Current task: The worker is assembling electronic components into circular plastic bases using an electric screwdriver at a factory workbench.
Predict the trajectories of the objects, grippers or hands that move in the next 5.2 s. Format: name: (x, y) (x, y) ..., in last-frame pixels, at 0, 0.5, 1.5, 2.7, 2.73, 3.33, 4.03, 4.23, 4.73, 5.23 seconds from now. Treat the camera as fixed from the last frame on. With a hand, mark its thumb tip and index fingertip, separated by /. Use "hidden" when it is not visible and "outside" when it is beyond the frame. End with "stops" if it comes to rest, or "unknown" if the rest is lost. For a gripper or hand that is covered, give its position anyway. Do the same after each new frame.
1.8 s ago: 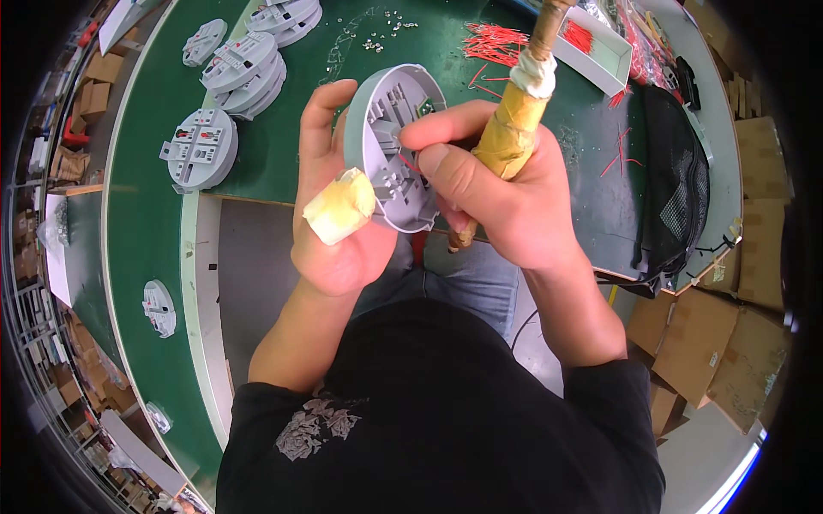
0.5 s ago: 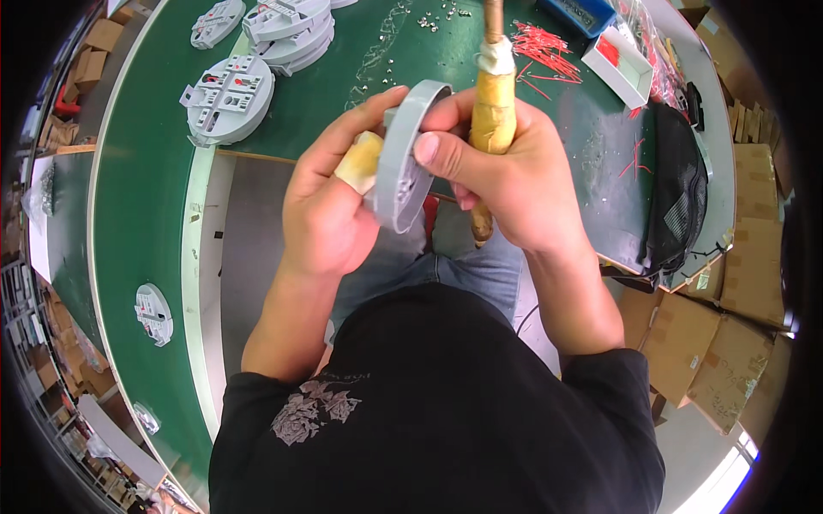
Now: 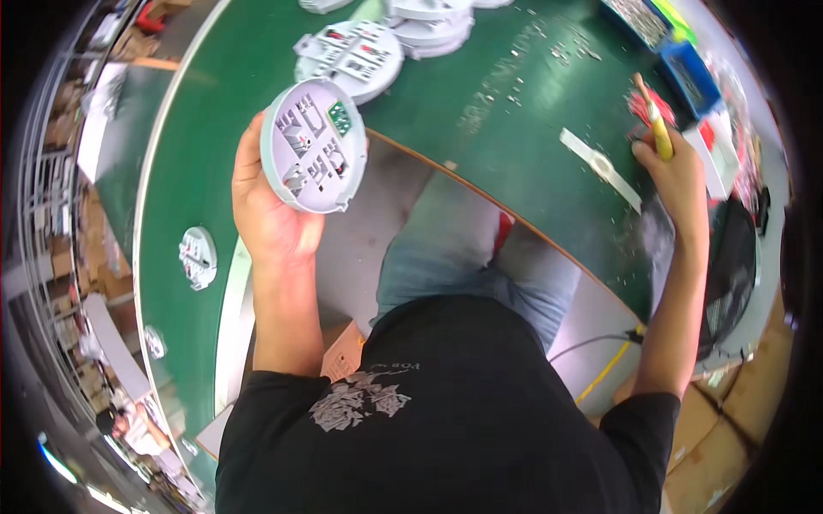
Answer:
yellow tape-wrapped screwdriver: (660, 132) (665, 138) (663, 121) (638, 152) (633, 144) (573, 170) (682, 65) (682, 69) (716, 149) (721, 171)
round gray plastic base: (314, 145) (208, 242) stops
round gray plastic base: (197, 257) (199, 257) (525, 90) (581, 144) (577, 141) (539, 120) (591, 152) (600, 157) stops
left hand: (277, 147)/(268, 110) (205, 255)/(173, 239) (504, 90)/(465, 29) (568, 143)/(590, 94) (564, 142)/(587, 95) (548, 99)/(541, 63) (594, 209)/(612, 195) (588, 143)/(594, 119) (601, 116)/(615, 97) (613, 134)/(620, 118)
right hand: (642, 146)/(648, 142) (649, 144)/(656, 146) (644, 137)/(650, 136) (616, 157)/(621, 138) (613, 155)/(618, 137) (570, 152)/(574, 119) (688, 33)/(677, 28) (709, 54)/(696, 40) unknown

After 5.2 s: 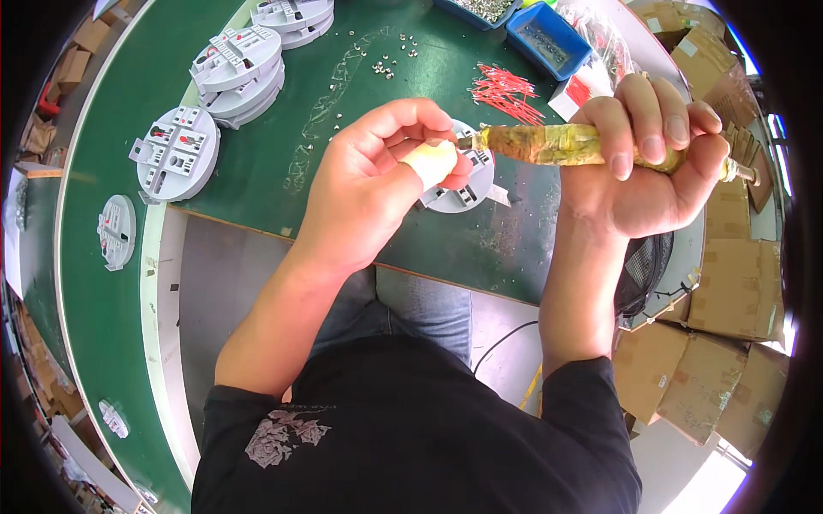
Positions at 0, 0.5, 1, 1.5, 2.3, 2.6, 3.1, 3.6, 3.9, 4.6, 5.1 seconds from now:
yellow tape-wrapped screwdriver: (602, 145) (605, 155) (613, 159) (580, 134) (658, 195) (633, 209) (631, 239) (617, 271) (572, 284) (516, 214) (499, 243)
round gray plastic base: (455, 170) (455, 170) (454, 168) (450, 176) (401, 161) (392, 173) (429, 194) (462, 211) (453, 218) (396, 207) (387, 224)
short red wire: hidden hidden hidden hidden (430, 138) (423, 147) hidden hidden hidden (418, 186) (403, 221)
left hand: (441, 154)/(449, 129) (440, 163)/(450, 133) (465, 213)/(476, 127) (460, 222)/(463, 138) (342, 148)/(398, 109) (289, 133)/(407, 113) (409, 231)/(413, 126) (465, 255)/(479, 178) (461, 263)/(473, 188) (358, 265)/(378, 117) (332, 273)/(365, 128)
right hand: (725, 150)/(718, 134) (729, 157)/(721, 144) (690, 133)/(666, 94) (583, 101)/(541, 84) (757, 197)/(749, 183) (733, 199)/(724, 186) (736, 240)/(732, 238) (692, 258)/(659, 228) (561, 251)/(515, 203) (457, 185)/(455, 177) (416, 228)/(417, 205)

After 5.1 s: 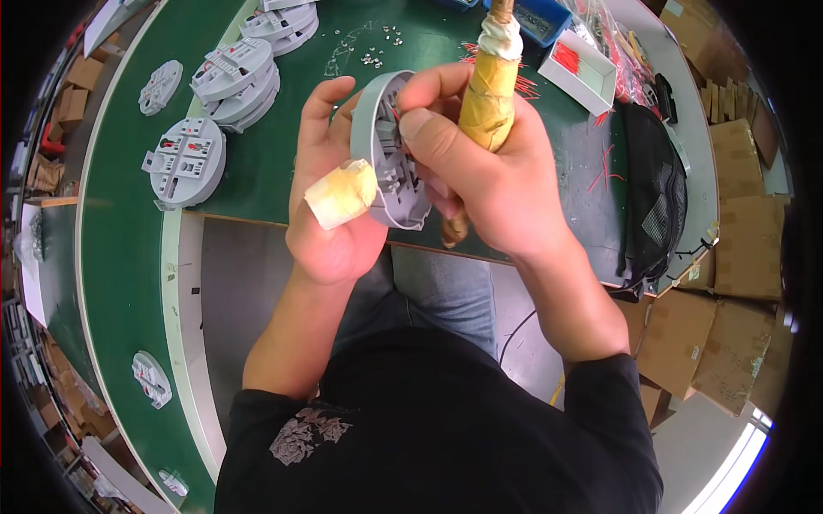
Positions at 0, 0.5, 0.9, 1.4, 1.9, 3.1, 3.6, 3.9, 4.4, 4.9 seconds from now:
yellow tape-wrapped screwdriver: (486, 109) (474, 120) (469, 119) (484, 134) (493, 131) (528, 64) (494, 71) (497, 81) (546, 18) (496, 47)
round gray plastic base: (392, 149) (384, 151) (381, 147) (389, 142) (402, 147) (148, 196) (94, 269) (97, 366) (115, 401) (115, 401)
round gray plastic base: (150, 379) (150, 379) (150, 379) (150, 379) (150, 379) (150, 379) (150, 379) (150, 379) (142, 435) (179, 231)
short red wire: (397, 116) (385, 151) (387, 148) (384, 115) hidden hidden hidden hidden hidden hidden
left hand: (343, 167)/(353, 78) (323, 167)/(335, 83) (338, 164)/(344, 80) (337, 156)/(351, 73) (344, 157)/(358, 77) (119, 240)/(123, 204) (116, 308)/(109, 276) (105, 372)/(91, 371) (173, 444)/(158, 443) (169, 247)/(137, 200)
right hand: (409, 115)/(405, 101) (405, 145)/(392, 137) (411, 141)/(398, 130) (404, 138)/(410, 111) (404, 149)/(400, 115) (498, 91)/(504, 88) (487, 90)/(490, 82) (494, 92)/(500, 83) (514, 39)/(513, 37) (443, 68)/(443, 58)

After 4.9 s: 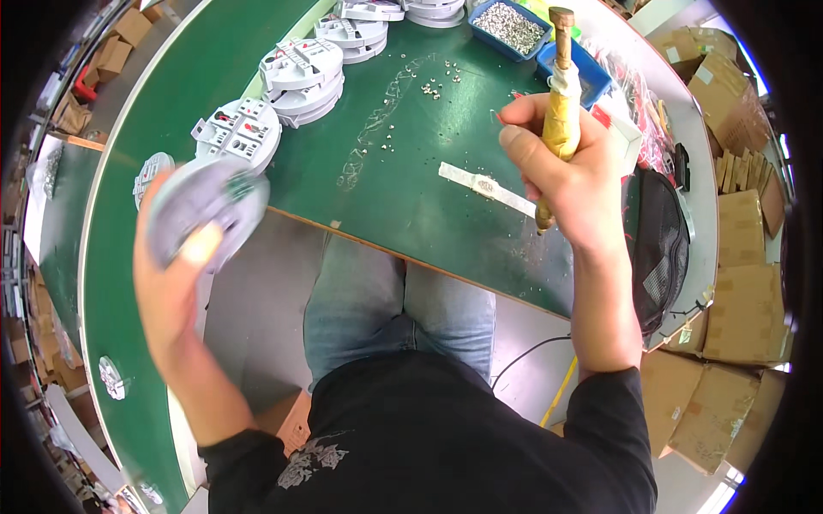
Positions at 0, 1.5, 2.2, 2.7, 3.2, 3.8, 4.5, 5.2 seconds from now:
yellow tape-wrapped screwdriver: (559, 126) (543, 131) (528, 125) (514, 133) (516, 119) (520, 92) (475, 173) (617, 128)
round gray plastic base: (206, 213) (455, 178) (443, 176) (434, 156) (441, 136) (449, 111) (460, 123) (436, 85)
short red wire: (517, 95) (479, 156) (467, 144) (458, 136) (456, 132) hidden hidden hidden
left hand: (203, 236)/(168, 174) (445, 165)/(464, 125) (434, 156)/(455, 132) (432, 151)/(439, 96) unknown
right hand: (508, 132)/(509, 121) (494, 157)/(500, 151) (476, 158)/(482, 151) (472, 145)/(478, 135) (469, 137)/(477, 132) (485, 118)/(500, 106) (484, 158)/(487, 130) (720, 122)/(702, 81)

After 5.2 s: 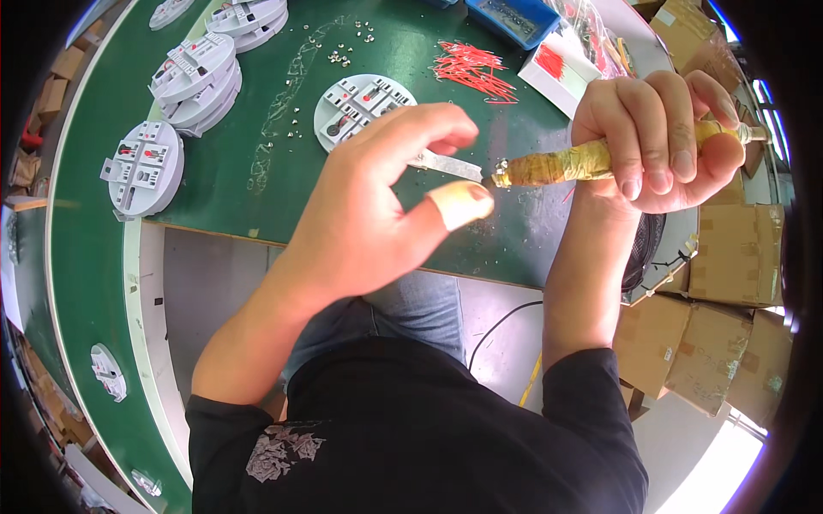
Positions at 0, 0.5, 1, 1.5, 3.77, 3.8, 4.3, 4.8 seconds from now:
yellow tape-wrapped screwdriver: (611, 157) (521, 123) (406, 100) (393, 72) (439, 197) (443, 200) (441, 200) (448, 194)
round gray plastic base: (364, 116) (364, 116) (364, 116) (302, 121) (348, 248) (349, 247) (355, 245) (347, 248)
left hand: (452, 175)/(465, 151) (363, 154)/(365, 117) (303, 149)/(296, 96) (322, 161)/(306, 66) (335, 304)/(310, 154) (338, 304)/(311, 153) (337, 301)/(322, 156) (328, 299)/(311, 166)
right hand: (737, 162)/(731, 121) (715, 111)/(671, 74) (605, 16)/outside outside (382, 237)/(377, 217) (386, 241)/(379, 219) (389, 237)/(386, 226) (374, 239)/(378, 207)

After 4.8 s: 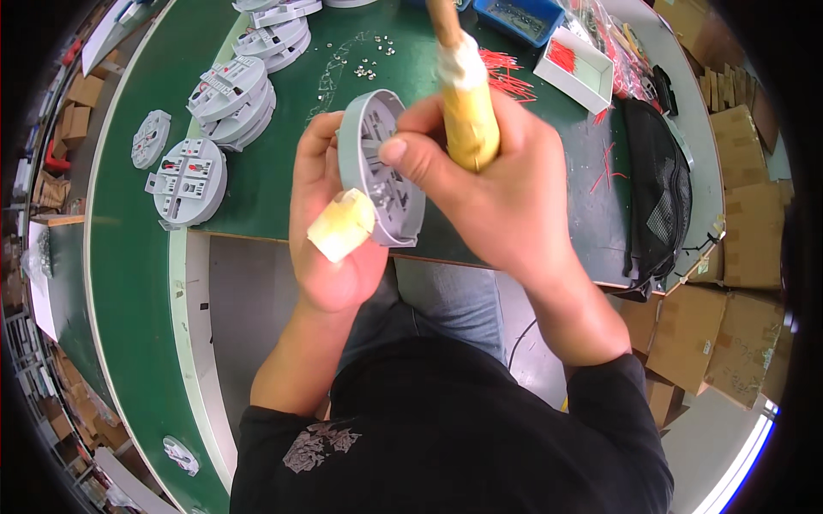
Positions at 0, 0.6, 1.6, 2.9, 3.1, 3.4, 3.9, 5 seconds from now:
yellow tape-wrapped screwdriver: (469, 122) (425, 186) (448, 169) (432, 142) (604, 118) (563, 102) (491, 101) (465, 166)
round gray plastic base: (382, 167) (365, 176) (379, 172) (322, 221) (168, 265) (122, 365) stops
round gray plastic base: (180, 455) (180, 455) (180, 455) (180, 455) (180, 455) (180, 455) hidden (277, 264)
left hand: (359, 201)/(353, 106) (330, 207)/(330, 117) (373, 212)/(346, 108) (283, 241)/(266, 180) (148, 293)/(144, 263) (136, 415)/(120, 414) (176, 477)/(194, 479) (301, 198)/(272, 129)
right hand: (406, 160)/(410, 136) (382, 191)/(372, 154) (392, 169)/(401, 148) (392, 157)/(395, 158) (537, 120)/(523, 120) (523, 110)/(528, 113) (490, 120)/(502, 117) (425, 190)/(420, 168)

